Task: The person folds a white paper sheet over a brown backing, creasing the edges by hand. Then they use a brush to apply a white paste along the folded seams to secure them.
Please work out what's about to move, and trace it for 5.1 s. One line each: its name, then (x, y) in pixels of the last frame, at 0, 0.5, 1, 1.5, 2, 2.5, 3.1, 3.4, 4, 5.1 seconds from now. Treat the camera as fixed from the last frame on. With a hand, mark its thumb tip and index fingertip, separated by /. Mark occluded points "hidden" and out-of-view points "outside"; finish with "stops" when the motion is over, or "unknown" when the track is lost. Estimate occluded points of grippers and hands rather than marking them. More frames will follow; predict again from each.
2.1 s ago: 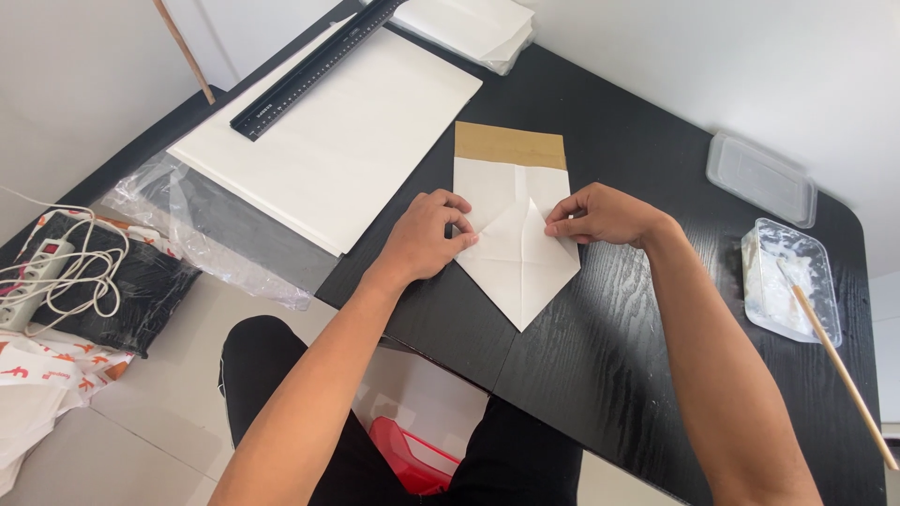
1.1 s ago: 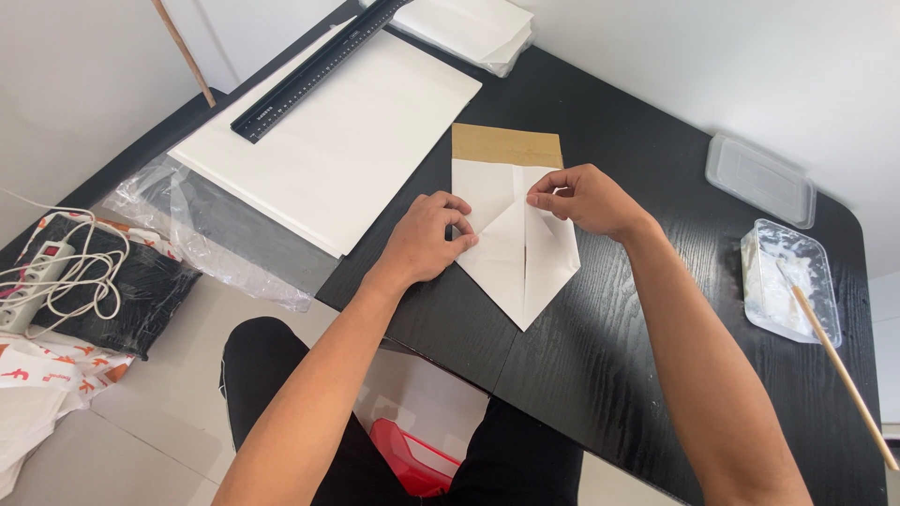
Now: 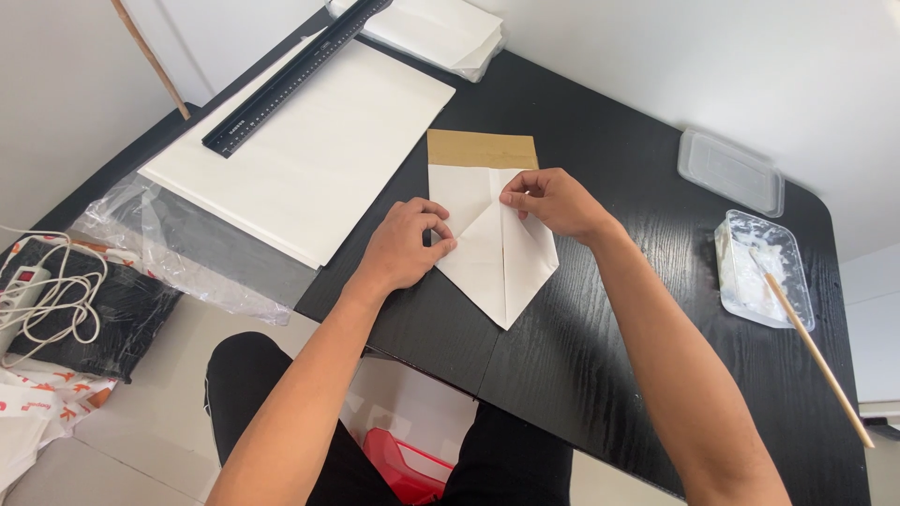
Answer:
left hand: (451, 244)/(449, 244) (454, 242)/(452, 239) (466, 228)/(462, 227) (483, 235)/(490, 223) (480, 232)/(483, 222) (474, 223)/(478, 216) (489, 208)/(494, 195) (462, 236)/(466, 222) (465, 230)/(470, 226) (522, 215)/(523, 224)
right hand: (505, 199)/(501, 200) (534, 244)/(529, 230) (524, 239)/(520, 227) (520, 242)/(514, 225) (520, 242)/(514, 228) (517, 240)/(512, 232) (519, 242)/(512, 232) (522, 240)/(515, 232) (522, 236)/(518, 227) (525, 235)/(527, 222)

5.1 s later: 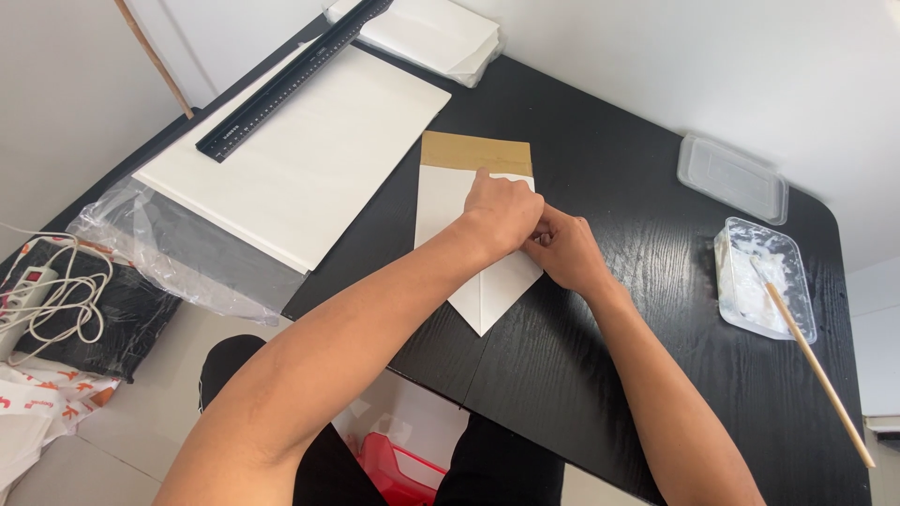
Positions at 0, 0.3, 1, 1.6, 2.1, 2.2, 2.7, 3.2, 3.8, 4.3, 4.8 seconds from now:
left hand: (513, 220)/(514, 229) (511, 215)/(514, 224) (477, 224)/(482, 210) (457, 235)/(465, 235) (461, 245)/(464, 244) (470, 250)/(473, 243) (505, 239)/(502, 239) (502, 230)/(494, 240) (453, 244)/(461, 240) (449, 251)/(453, 253) (443, 259)/(457, 260)
right hand: (516, 241)/(518, 227) (514, 243)/(516, 226) (514, 244)/(511, 207) (515, 245)/(509, 236) (517, 249)/(510, 242) (519, 247)/(513, 242) (519, 247)/(514, 240) (519, 248)/(514, 241) (521, 250)/(511, 242) (513, 267)/(503, 261) (518, 269)/(500, 260)

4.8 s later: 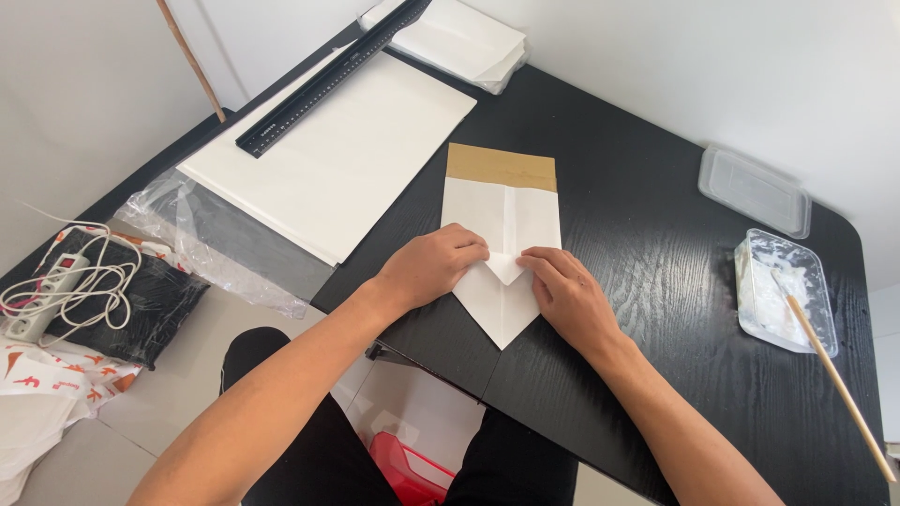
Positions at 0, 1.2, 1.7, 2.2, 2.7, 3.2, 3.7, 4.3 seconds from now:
long wooden-handled brush: (831, 370) (831, 370) (831, 370) (831, 370) (831, 370) (889, 294) (875, 279) (654, 260)
left hand: (466, 258)/(479, 260) (473, 270)/(488, 284) (470, 270)/(491, 286) (470, 255)/(475, 241) (470, 251)/(469, 253) stops
right hand: (539, 270)/(521, 261) (546, 302)/(517, 289) (549, 310)/(514, 298) (577, 327)/(565, 279) (827, 373)/(841, 381) outside/(896, 294) outside (751, 287)/(735, 295)

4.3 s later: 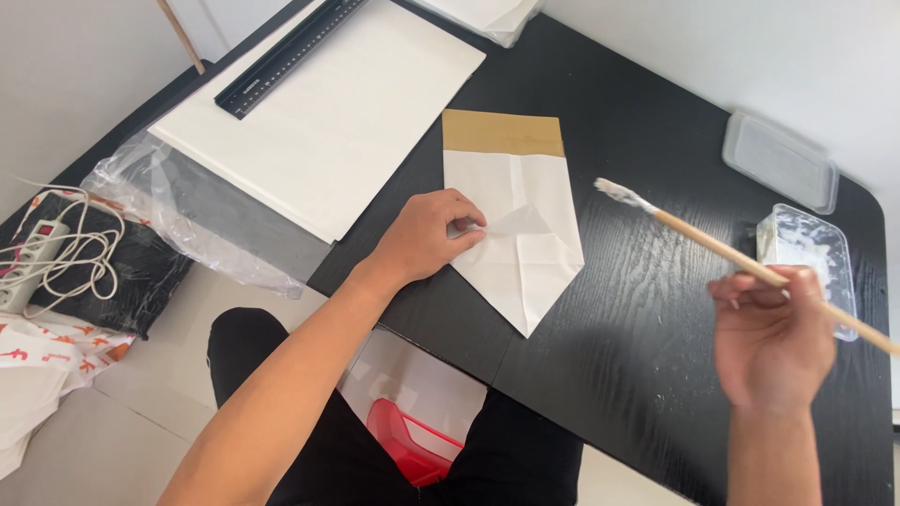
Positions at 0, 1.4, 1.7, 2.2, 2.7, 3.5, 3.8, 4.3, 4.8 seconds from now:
long wooden-handled brush: (752, 267) (622, 296) (617, 302) (613, 308) stops
right hand: (796, 274)/(777, 282) (633, 308)/(641, 299) (626, 310)/(630, 302) (610, 306)/(619, 303) (610, 303)/(620, 301) (607, 310)/(618, 307) (619, 303)/(631, 302) (617, 309)/(626, 305) (629, 317)/(643, 314)

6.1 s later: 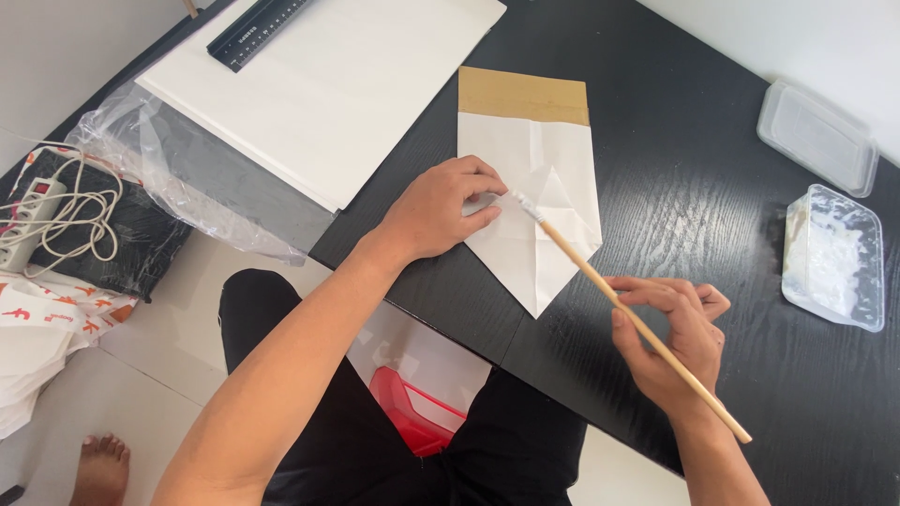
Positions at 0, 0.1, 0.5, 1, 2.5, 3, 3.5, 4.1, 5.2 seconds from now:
long wooden-handled brush: (629, 313) (636, 307) (637, 305) (639, 305) hidden hidden outside (774, 153) (750, 158)

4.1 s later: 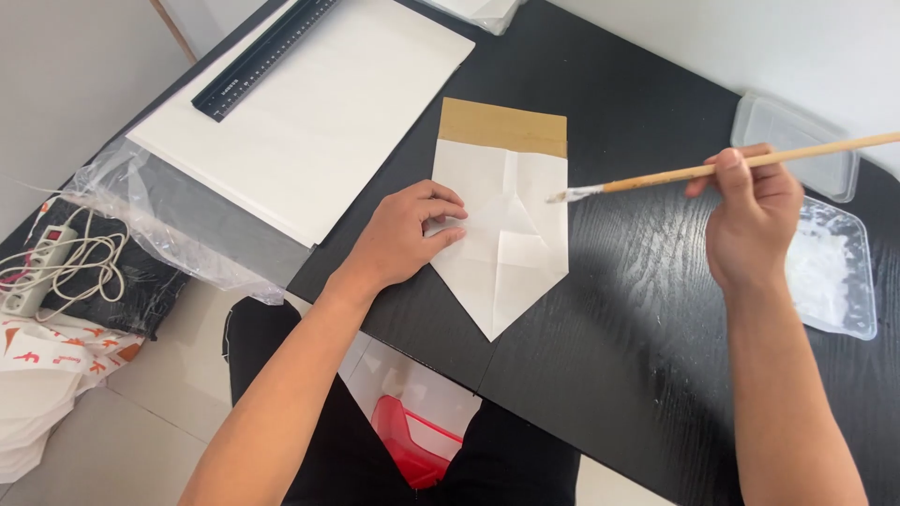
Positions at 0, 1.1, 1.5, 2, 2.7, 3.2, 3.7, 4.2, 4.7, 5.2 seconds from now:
long wooden-handled brush: (728, 167) (704, 174) (711, 174) (708, 170) (701, 173) (707, 174) (713, 168) (727, 169) (777, 150) (751, 187)
left hand: (462, 229)/(465, 222) (461, 231)/(466, 222) (461, 230)/(464, 224) (462, 230)/(464, 223) (462, 229)/(463, 224) (461, 229)/(463, 225) (461, 230)/(464, 224) (455, 222)/(468, 216) (449, 217)/(466, 211) (444, 218)/(465, 211)
right hand: (727, 149)/(715, 165) (675, 161)/(666, 176) (678, 162)/(669, 177) (678, 161)/(663, 173) (678, 160)/(661, 176) (682, 163)/(664, 181) (698, 160)/(693, 162) (720, 153)/(706, 160) (768, 153)/(775, 145) (718, 179)/(717, 180)

